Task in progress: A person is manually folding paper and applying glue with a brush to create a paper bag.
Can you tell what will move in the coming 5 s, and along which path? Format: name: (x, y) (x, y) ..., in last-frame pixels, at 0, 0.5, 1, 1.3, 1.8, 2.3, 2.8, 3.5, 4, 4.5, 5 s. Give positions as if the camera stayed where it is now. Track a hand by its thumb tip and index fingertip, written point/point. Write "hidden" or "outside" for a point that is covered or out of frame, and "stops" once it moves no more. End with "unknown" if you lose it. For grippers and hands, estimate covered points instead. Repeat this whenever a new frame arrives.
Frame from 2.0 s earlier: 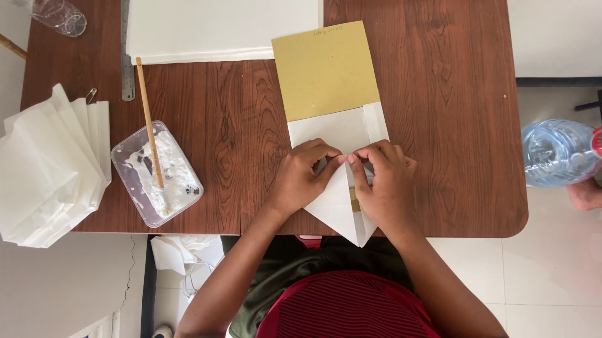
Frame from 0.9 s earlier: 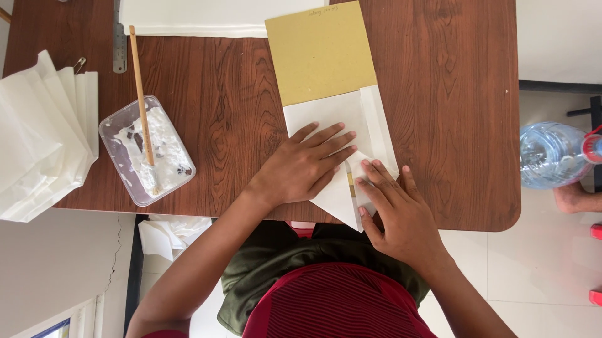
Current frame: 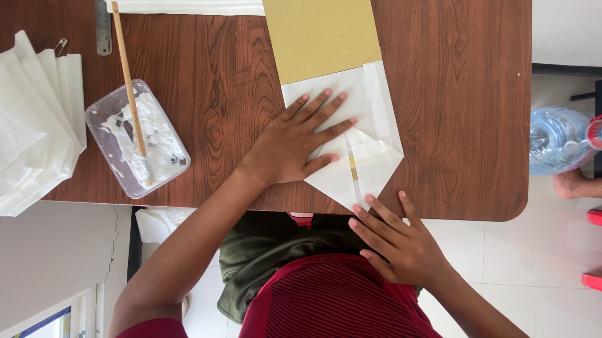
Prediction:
white paper bag with yellow cardboard insert: (339, 94) (334, 95) (330, 109) (325, 108) (306, 99) (290, 116) (284, 117) (292, 107) (315, 96) (325, 86) (328, 86)
long wooden glue brush: (131, 92) (131, 92) (131, 92) (131, 92) (131, 92) (134, 90) (116, 30) (226, 18) (420, 61) (450, 94) (448, 135)
left hand: (339, 157)/(357, 118) (336, 158)/(351, 118) (330, 165)/(346, 128) (324, 163)/(342, 127) (301, 179)/(297, 156) (301, 175)/(298, 159) (300, 175)/(295, 167) (296, 177)/(298, 162) (297, 166)/(298, 154) (300, 158)/(303, 150) (301, 157)/(305, 147)
right hand: (361, 248)/(351, 222) (369, 234)/(363, 218) (370, 208)/(361, 188) (347, 191)/(328, 164) (315, 126)/(313, 126) (95, 85)/(129, 87) (81, 44)/(93, 41) outside/(212, 16) (415, 43)/(415, 57) (431, 85)/(441, 82) (408, 121)/(413, 137)

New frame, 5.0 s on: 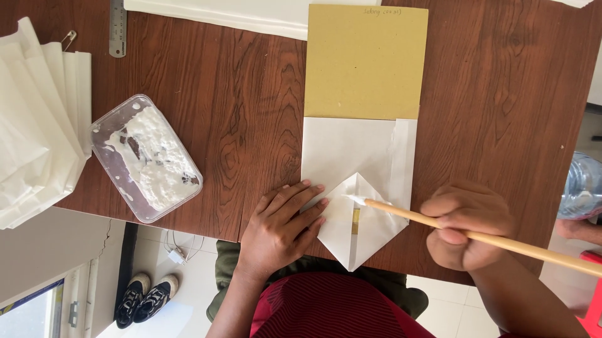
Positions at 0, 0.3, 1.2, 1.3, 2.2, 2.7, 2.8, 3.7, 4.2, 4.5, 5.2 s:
white paper bag with yellow cardboard insert: (359, 143) (359, 143) (360, 140) (359, 140) (359, 140) (359, 139) (360, 140) (361, 141) (360, 141) (352, 145) (326, 160)
long wooden glue brush: (484, 238) (487, 259) (504, 173) (504, 183) (501, 183) (496, 204) (499, 214) (492, 126) (490, 119) (482, 132) (168, 77)
left hand: (320, 214)/(325, 204) (320, 215)/(326, 203) (324, 216)/(328, 203) (324, 216)/(328, 202) (324, 216)/(328, 202) (325, 215)/(328, 201) (325, 215)/(328, 201) (326, 216)/(329, 201) (326, 218)/(329, 200) (321, 218)/(324, 200) (305, 220)/(300, 214)
right hand: (449, 230)/(446, 229) (451, 242)/(453, 233) (490, 177)/(482, 167) (505, 188)/(502, 175) (512, 189)/(506, 174) (497, 205)/(499, 190) (508, 217)/(511, 204) (493, 123)/(480, 133) (491, 113)/(476, 126) (512, 113)/(497, 126) (125, 82)/(148, 87)

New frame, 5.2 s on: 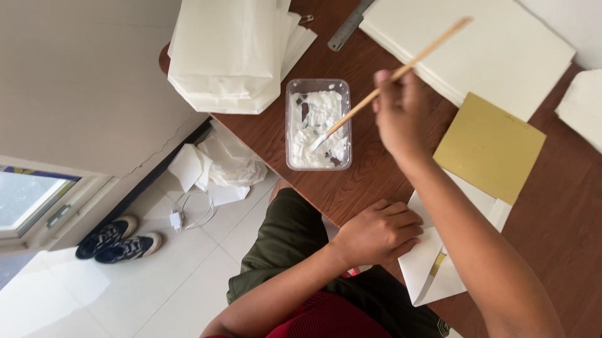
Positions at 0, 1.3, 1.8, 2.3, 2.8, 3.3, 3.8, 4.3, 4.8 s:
white paper bag with yellow cardboard insert: (472, 201) (469, 209) (477, 205) (476, 203) (474, 207) (479, 209) (477, 211) (472, 217) (504, 274)
long wooden glue brush: (388, 84) (342, 88) stops
left hand: (420, 238)/(415, 232) (425, 233)/(428, 231) (428, 231)/(435, 233) (428, 232)/(438, 233) (419, 232)/(431, 234) (435, 244)/(433, 239) (435, 252)/(427, 236) (383, 273)/(383, 260) (412, 307)/(415, 295)
right hand: (381, 72)/(380, 83) (457, 252)/(471, 247) (467, 252)/(475, 242) (456, 262)/(450, 265) (446, 263)/(443, 267) (467, 293)/(468, 271) (447, 284)/(457, 267) (488, 262)/(501, 234) (484, 309)/(507, 292)

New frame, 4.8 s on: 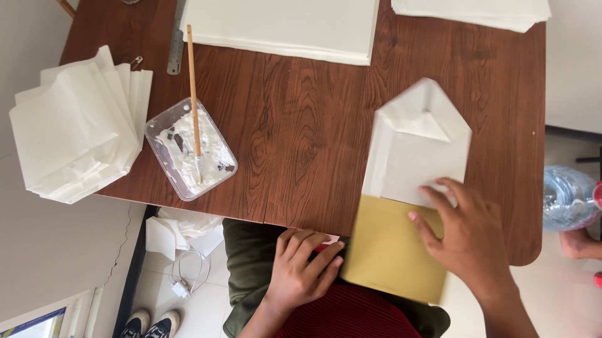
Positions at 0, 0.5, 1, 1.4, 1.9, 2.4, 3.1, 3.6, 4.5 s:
white paper bag with yellow cardboard insert: (412, 177) (374, 185) (326, 180) (309, 181) (315, 178) (345, 168) (379, 182) stops
long wooden glue brush: (194, 104) (194, 104) (194, 104) (196, 104) (213, 55) (462, 57) (476, 63) (467, 80) (486, 77)
left hand: (339, 256)/(338, 244) (328, 206)/(328, 189) (313, 204)/(301, 192) (302, 201)/(291, 187) (302, 202)/(300, 178) (325, 169)/(316, 137) (363, 161)/(365, 136) stops
right hand: (411, 217)/(423, 190) (388, 234)/(377, 212) (285, 125)/(284, 127) (171, 95)/(190, 107) (172, 53)/(197, 68) (490, 30)/(473, 49) (482, 48)/(460, 63) (455, 68)/(446, 79) (477, 64)/(462, 72)

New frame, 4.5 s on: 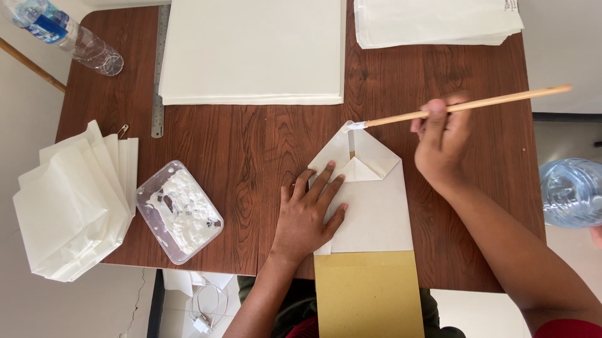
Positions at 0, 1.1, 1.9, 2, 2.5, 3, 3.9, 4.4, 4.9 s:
long wooden glue brush: (455, 108) (462, 96) (462, 130) (465, 128) (475, 135) (443, 157) (446, 142) (431, 126) (465, 140)
right hand: (440, 102)/(428, 107) (453, 88)/(440, 100) (437, 127)/(428, 128) (436, 129)/(429, 131) (463, 132)/(445, 131) (417, 150)/(407, 151) (424, 135)/(411, 139) (417, 124)/(405, 135) (449, 138)/(436, 134)

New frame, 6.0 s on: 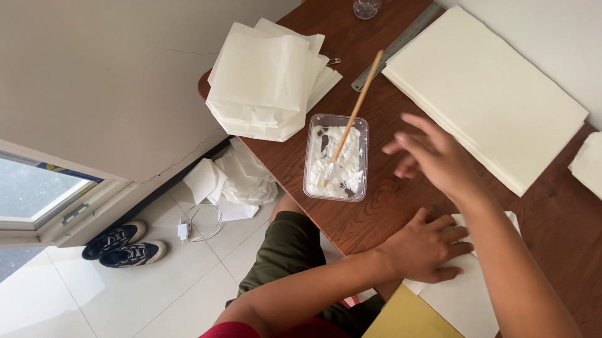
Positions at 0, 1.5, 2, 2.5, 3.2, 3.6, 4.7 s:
white paper bag with yellow cardboard insert: (456, 293) (470, 316) (463, 313) (477, 314) (478, 313) (475, 311) (469, 308)
left hand: (458, 271)/(467, 246) (503, 263)/(494, 226) (496, 230)/(498, 229) (506, 233)/(516, 229) (504, 233)/(515, 231) (491, 228)/(504, 227) (505, 235)/(503, 227)
right hand: (399, 137)/(401, 116) (542, 262)/(540, 257) (546, 255)/(538, 245) (543, 254)/(550, 248) (540, 247)/(537, 252) (535, 251)/(530, 262) (517, 270)/(509, 267)

